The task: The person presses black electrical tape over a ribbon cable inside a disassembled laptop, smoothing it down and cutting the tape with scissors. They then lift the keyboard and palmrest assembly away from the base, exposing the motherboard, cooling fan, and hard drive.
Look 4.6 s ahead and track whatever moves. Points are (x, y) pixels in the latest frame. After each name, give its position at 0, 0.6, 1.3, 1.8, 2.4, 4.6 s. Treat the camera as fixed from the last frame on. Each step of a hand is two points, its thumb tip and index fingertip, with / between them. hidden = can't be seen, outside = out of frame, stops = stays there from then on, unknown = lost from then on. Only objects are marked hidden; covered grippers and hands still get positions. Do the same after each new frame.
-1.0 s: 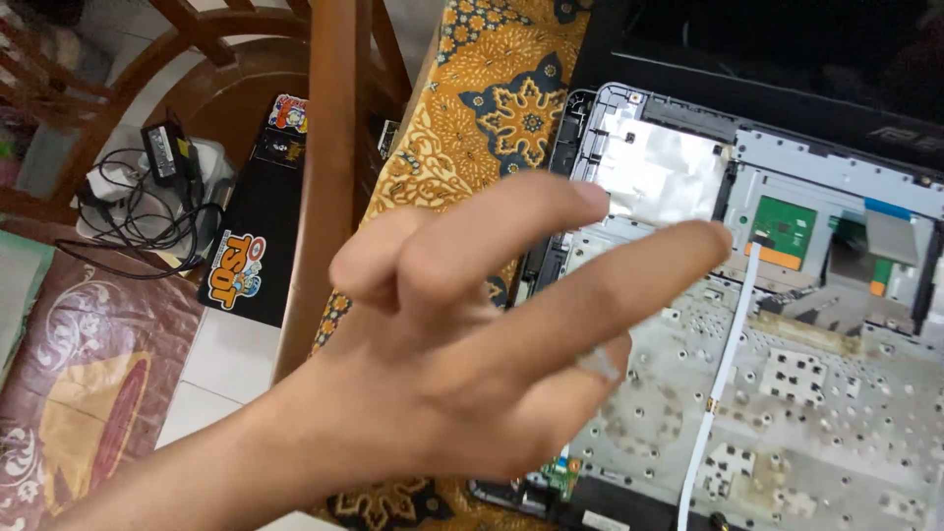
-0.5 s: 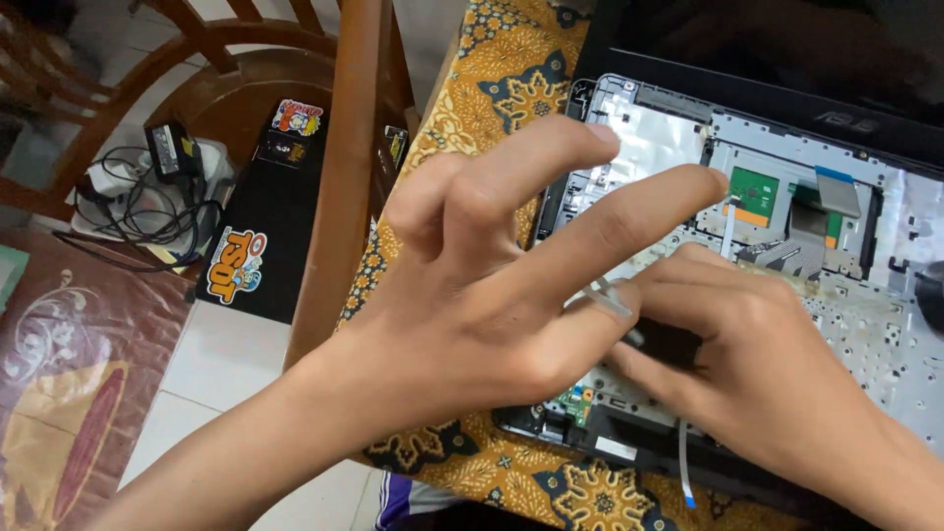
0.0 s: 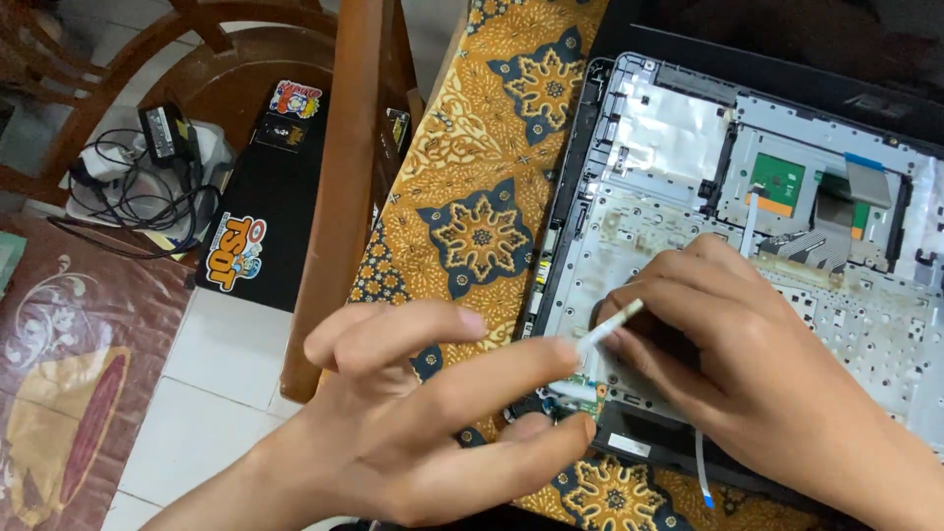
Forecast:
short white ribbon cable: (608, 327) (628, 328) (607, 280) stops
left hand: (503, 408)/(580, 430) (508, 401)/(564, 389) (532, 396)/(583, 385) (641, 192)/(646, 160) outside (599, 20)/outside
right hand: (609, 337)/(613, 326) (615, 299)/(611, 301) (902, 259)/(902, 240) outside outside outside

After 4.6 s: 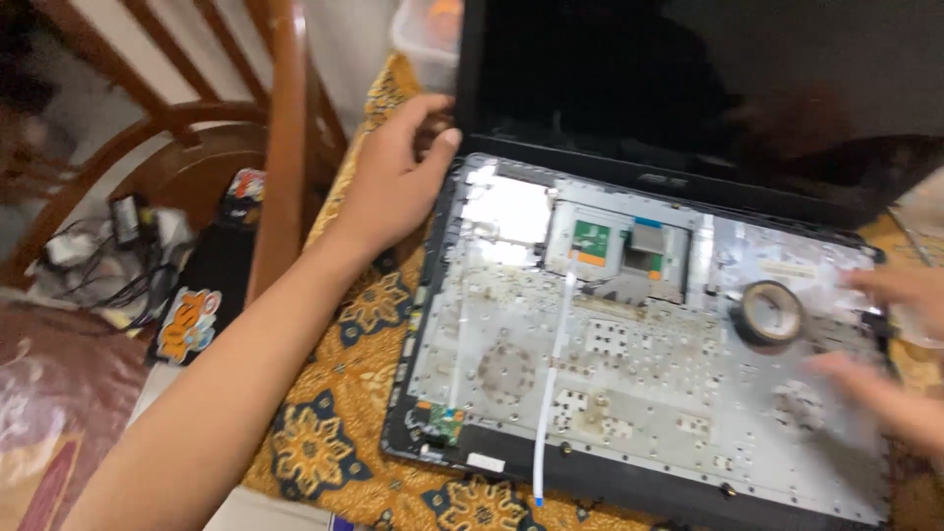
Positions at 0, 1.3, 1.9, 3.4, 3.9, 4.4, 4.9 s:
laptop keyboard and palmrest assembly: (649, 339) (649, 339) (649, 339) (649, 339) (641, 340) (665, 354) (636, 344)
short white ribbon cable: (460, 332) (460, 332) (460, 332) (460, 332) (460, 332) (463, 322) (445, 314)
small clear plastic cup: hidden (943, 318) outside hidden hidden hidden hidden
left hand: (451, 132)/(455, 102) (449, 131)/(454, 109) (446, 129)/(446, 112) (455, 132)/(460, 103) (446, 202)/(446, 198) (470, 231)/(446, 201) (430, 197)/(442, 211)
right hand: (811, 356)/(848, 273) (927, 340)/(936, 305) outside unknown

